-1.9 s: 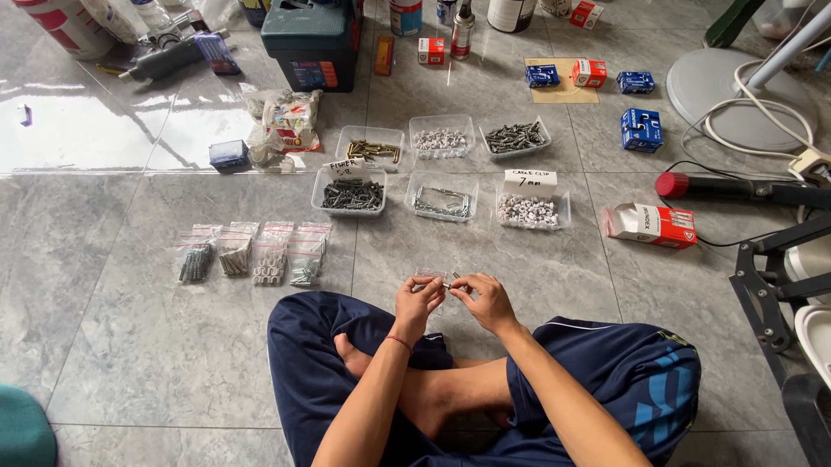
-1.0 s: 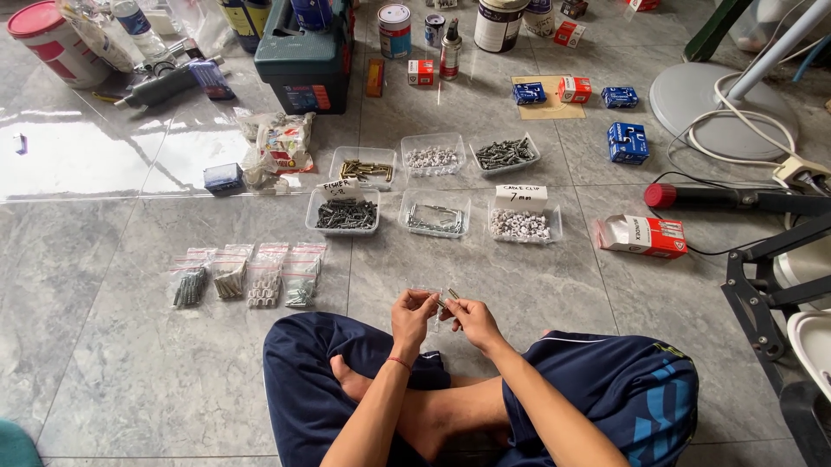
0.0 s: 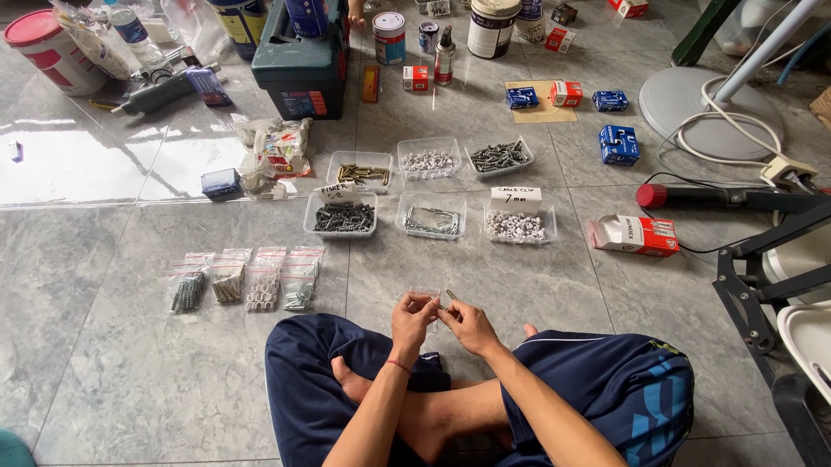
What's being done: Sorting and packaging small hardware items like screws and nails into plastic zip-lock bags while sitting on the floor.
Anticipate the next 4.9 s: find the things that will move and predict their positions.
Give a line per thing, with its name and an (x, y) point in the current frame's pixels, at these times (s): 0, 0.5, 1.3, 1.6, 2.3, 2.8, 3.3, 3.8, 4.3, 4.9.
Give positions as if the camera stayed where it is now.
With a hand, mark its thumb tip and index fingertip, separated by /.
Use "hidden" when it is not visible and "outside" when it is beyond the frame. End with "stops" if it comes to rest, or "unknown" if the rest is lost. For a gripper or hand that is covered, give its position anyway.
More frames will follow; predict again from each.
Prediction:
brass anchor bolt: (440, 306) (442, 303) (439, 297) (444, 297) (441, 296) (462, 291) stops
left hand: (438, 297)/(430, 297) (438, 298)/(431, 296) (442, 298)/(435, 293) (441, 297)/(433, 292) (437, 295)/(435, 286) (429, 296)/(423, 288) (432, 299)/(427, 293) (423, 289)/(422, 286) (394, 267)/(393, 264) (403, 264)/(403, 261)
right hand: (438, 307)/(448, 325) (443, 301)/(447, 327) (447, 295)/(446, 325) (445, 298)/(449, 324) (445, 297)/(446, 321) (470, 291)/(470, 292) (466, 298)/(469, 291) (476, 295)/(476, 291) (423, 210)/(422, 203) (364, 180)/(370, 175)

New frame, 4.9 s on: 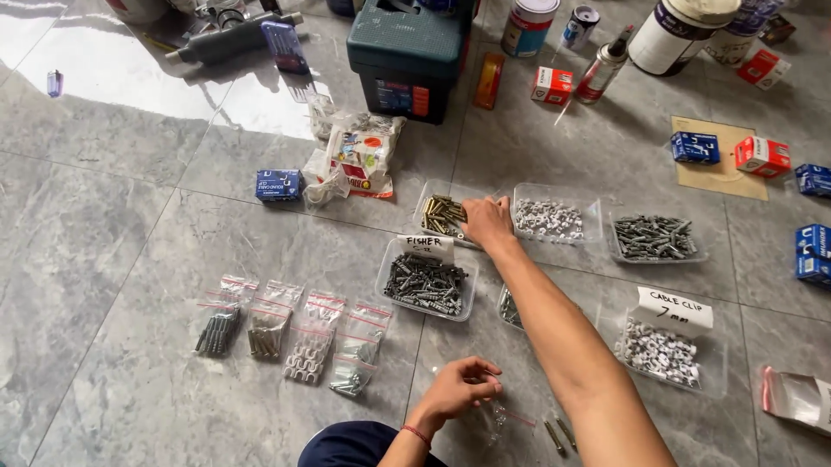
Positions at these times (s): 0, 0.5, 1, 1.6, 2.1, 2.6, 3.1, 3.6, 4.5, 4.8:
brass anchor bolt: hidden hidden hidden hidden (448, 354) (453, 351) (450, 350) (446, 350) (455, 392) (474, 436)
left hand: (501, 388)/(499, 377) (499, 387)/(498, 375) (488, 360)/(490, 357) (428, 326)/(450, 320) (442, 324)/(458, 335) (452, 326)/(459, 335) (461, 332)/(460, 334) (464, 334)/(460, 335) (467, 397)/(477, 364) (495, 435)/(501, 397)
right hand: (460, 226)/(469, 222) (466, 221)/(469, 227) (472, 237)/(472, 237) (442, 343)/(437, 341) (462, 226)/(463, 225) (465, 239)/(461, 241) (457, 236)/(456, 229) (458, 234)/(458, 232) (593, 433)/(590, 422) (587, 436)/(584, 424)

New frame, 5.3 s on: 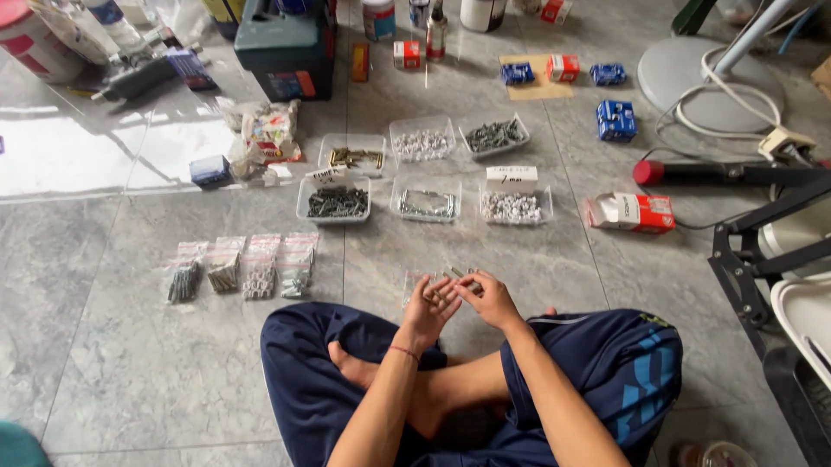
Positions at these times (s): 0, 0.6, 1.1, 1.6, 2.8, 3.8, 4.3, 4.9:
brass anchor bolt: (436, 298) (434, 303) (441, 293) (443, 288) (445, 279) (440, 290) stops
brass anchor sleeve: (457, 282) (449, 281) (460, 268) (475, 264) (458, 273) hidden hidden hidden
left hand: (428, 277)/(448, 281) (432, 290)/(442, 277) (444, 301)/(451, 288) (443, 294)/(452, 284) (437, 285)/(432, 283) (443, 285)/(436, 275) (436, 284)/(430, 280) (436, 285)/(430, 280)
right hand: (458, 287)/(459, 284) (449, 291)/(451, 285) (464, 273)/(467, 267) (474, 269)/(480, 267) (467, 271)/(463, 264) (437, 301)/(438, 285) (470, 295)/(472, 283) (476, 277)/(479, 272)

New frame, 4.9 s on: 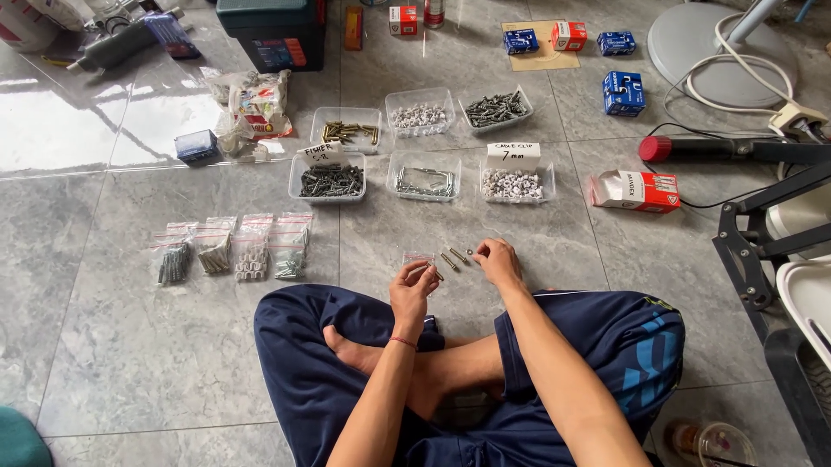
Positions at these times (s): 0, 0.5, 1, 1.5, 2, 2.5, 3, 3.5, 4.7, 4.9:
small metal washer: (469, 252) (469, 255) (457, 266) (438, 277) (437, 278) hidden hidden hidden hidden hidden
small hex nut: (476, 254) hidden hidden hidden hidden (442, 272) stops
right hand: (474, 258)/(477, 253) (470, 258)/(471, 255) (457, 266)/(458, 262) (436, 280)/(440, 275) (435, 279)/(440, 275) (438, 274)/(442, 266) stops

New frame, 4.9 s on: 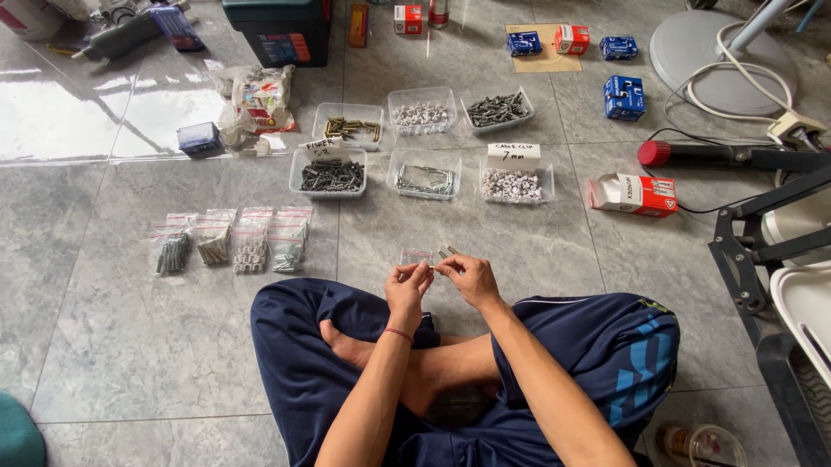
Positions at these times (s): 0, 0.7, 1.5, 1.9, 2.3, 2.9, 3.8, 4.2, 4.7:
brass anchor bolt: (431, 267) (434, 270) (434, 270) (436, 273) (433, 274) (437, 267) (464, 252) (456, 255) (454, 256)
left hand: (425, 261)/(418, 267) (428, 263)/(422, 267) (429, 264)/(422, 268) (429, 264)/(423, 266) (430, 264)/(423, 266) (433, 264)/(426, 264) (424, 268)/(423, 262) (364, 241)/(362, 238) (381, 231)/(381, 231)
right hand: (435, 266)/(437, 268) (436, 264)/(443, 291) (437, 266)/(445, 283) (436, 268)/(445, 283) (432, 274)/(443, 285) (439, 263)/(445, 287) (469, 251)/(475, 253) (459, 256)/(459, 247) (424, 200)/(424, 197)

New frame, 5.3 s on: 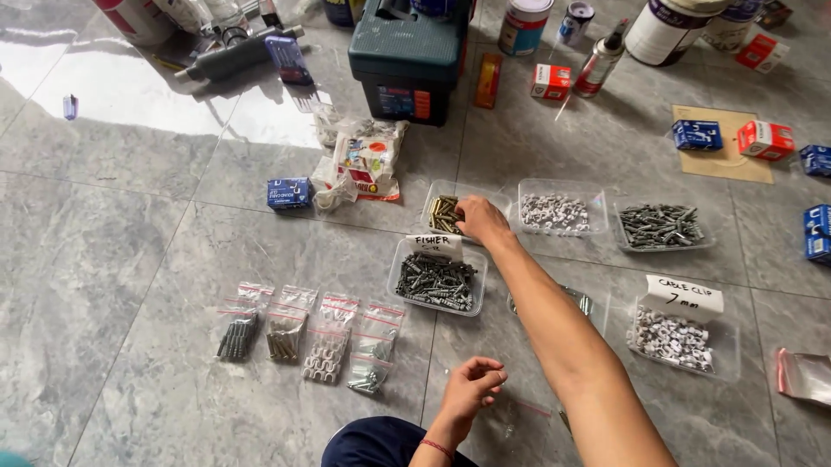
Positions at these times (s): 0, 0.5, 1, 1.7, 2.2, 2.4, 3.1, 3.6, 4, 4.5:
handful of brass anchor parts: hidden hidden hidden (476, 209) (477, 207) (480, 205) hidden hidden (477, 210) (630, 402)
left hand: (505, 375)/(499, 369) (504, 376)/(499, 368) (506, 378)/(500, 367) (504, 377)/(498, 368) (498, 367)/(497, 365) (498, 366)/(497, 365) (502, 370)/(498, 364) (504, 371)/(499, 364) (499, 365)/(494, 360) (487, 364)/(481, 357)
right hand: (458, 221)/(458, 214) (461, 218)/(466, 222) (460, 231)/(459, 229) (466, 203)/(464, 195) (472, 189)/(467, 191) (473, 186)/(470, 191) (475, 226)/(473, 223) (477, 220)/(474, 224) (474, 218)/(478, 219) (623, 414)/(629, 406)

